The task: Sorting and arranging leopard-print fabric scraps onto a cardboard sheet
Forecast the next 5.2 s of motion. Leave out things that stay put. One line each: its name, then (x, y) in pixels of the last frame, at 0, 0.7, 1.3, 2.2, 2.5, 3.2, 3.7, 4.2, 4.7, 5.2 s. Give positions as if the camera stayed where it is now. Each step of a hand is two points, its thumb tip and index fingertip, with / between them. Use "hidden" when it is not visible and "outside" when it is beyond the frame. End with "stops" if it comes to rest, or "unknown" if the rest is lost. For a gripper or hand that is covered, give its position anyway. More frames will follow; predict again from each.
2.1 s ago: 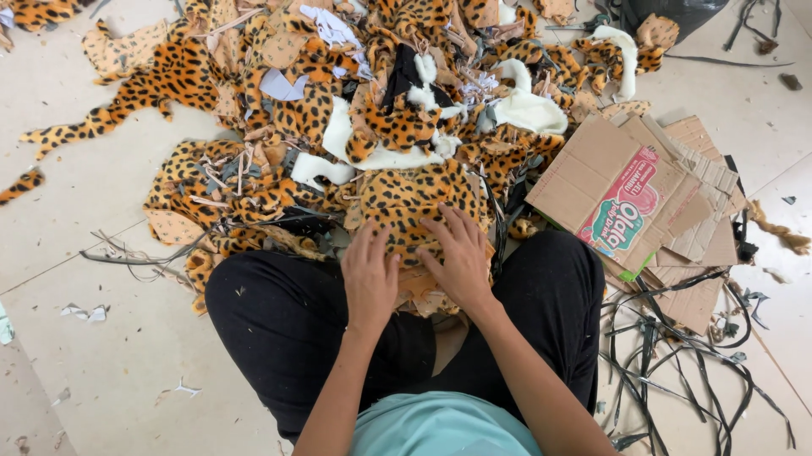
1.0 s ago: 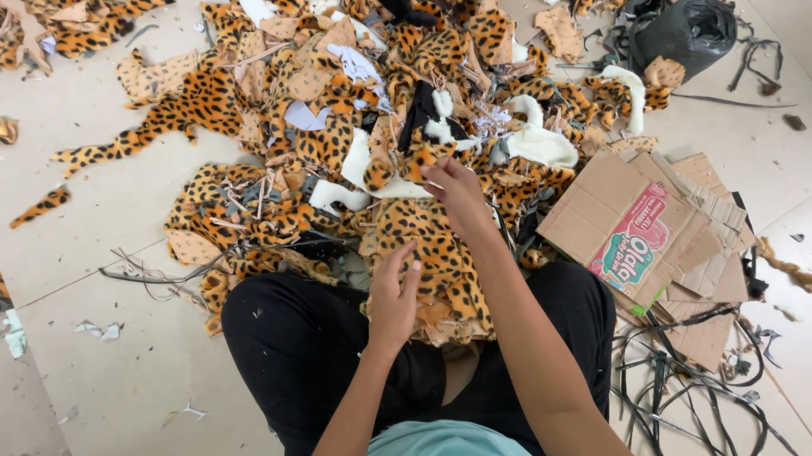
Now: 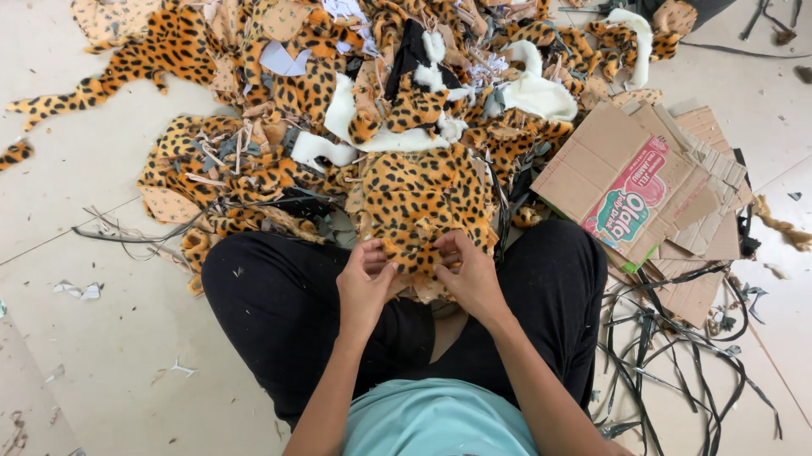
leopard-print fabric scrap: (416, 110) (416, 110) (416, 110) (416, 110) (416, 110) (416, 110) (416, 110) (451, 87) (433, 217) (399, 298)
left hand: (396, 267)/(381, 242) (396, 263)/(383, 243) (412, 248)/(411, 231) (418, 255)/(416, 252) (404, 254)/(400, 253) (409, 237)/(403, 203) (408, 226)/(397, 194) (405, 212)/(397, 186) (437, 219)/(429, 206) (391, 293)/(374, 274)
right hand: (436, 269)/(436, 244) (429, 234)/(437, 217) (424, 240)/(431, 237) (430, 251)/(426, 249) (426, 256)/(426, 252) (421, 234)/(416, 206) (429, 141)/(443, 127) (432, 98)/(444, 83) (418, 237)/(422, 225) (416, 308)/(422, 298)

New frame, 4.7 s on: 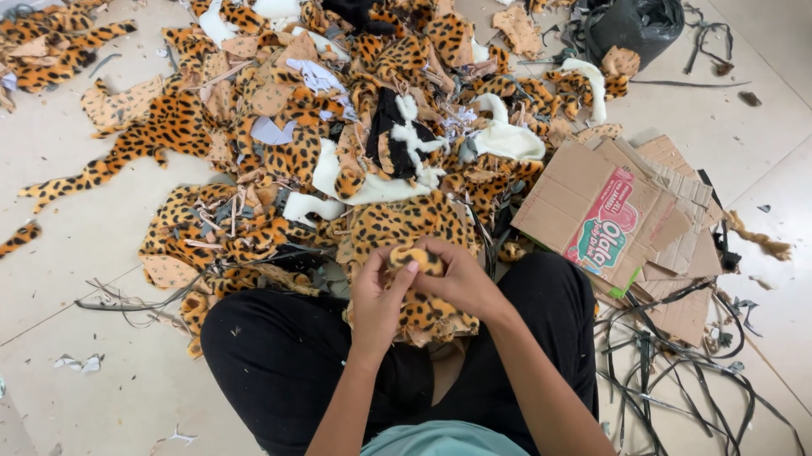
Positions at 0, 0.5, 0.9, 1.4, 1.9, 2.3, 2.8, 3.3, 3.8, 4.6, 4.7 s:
leopard-print fabric scrap: (416, 261) (394, 340) (385, 313) (386, 316) (389, 313) (389, 312) hidden hidden hidden hidden hidden
small leopard-print fabric scrap: (350, 180) (350, 180) (350, 180) (350, 180) (350, 180) (350, 180) (347, 185) (386, 237) (421, 315) (441, 314) (443, 312)
left hand: (419, 263)/(412, 251) (385, 336)/(369, 319) (362, 305)/(349, 284) (362, 312)/(347, 288) (388, 314)/(363, 289) (381, 300)/(356, 280) (374, 268)/(353, 250) (382, 253)/(389, 250) (412, 315)/(402, 297) (413, 334)/(409, 326) (411, 333)/(407, 325)
right hand: (404, 280)/(406, 269) (411, 349)/(416, 338) (398, 335)/(399, 326) (408, 335)/(410, 327) (410, 327)/(417, 327) (402, 297)/(406, 294) (354, 195)/(354, 190) (406, 237)/(394, 238) (442, 313)/(442, 307) (464, 317)/(475, 299) (466, 313)/(477, 298)

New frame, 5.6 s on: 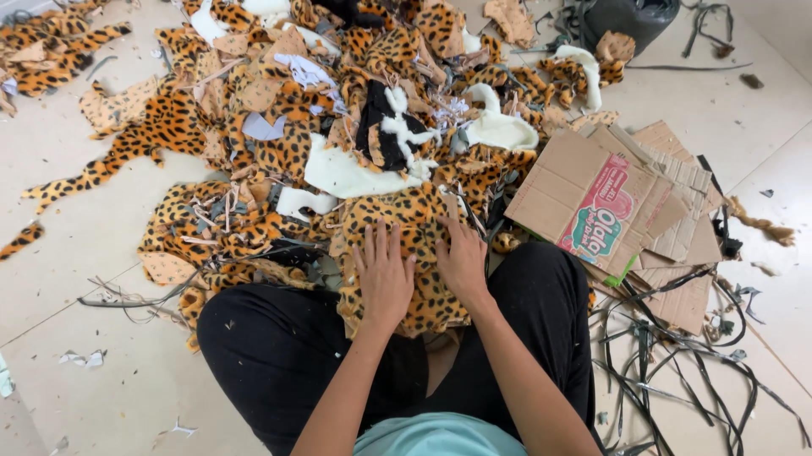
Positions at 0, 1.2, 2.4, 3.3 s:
left hand: (413, 254)/(399, 226) (414, 255)/(401, 221) (396, 257)/(400, 224) (409, 249)/(397, 224)
right hand: (440, 241)/(437, 219) (405, 246)/(413, 215) (406, 248)/(410, 220) (424, 235)/(422, 214)

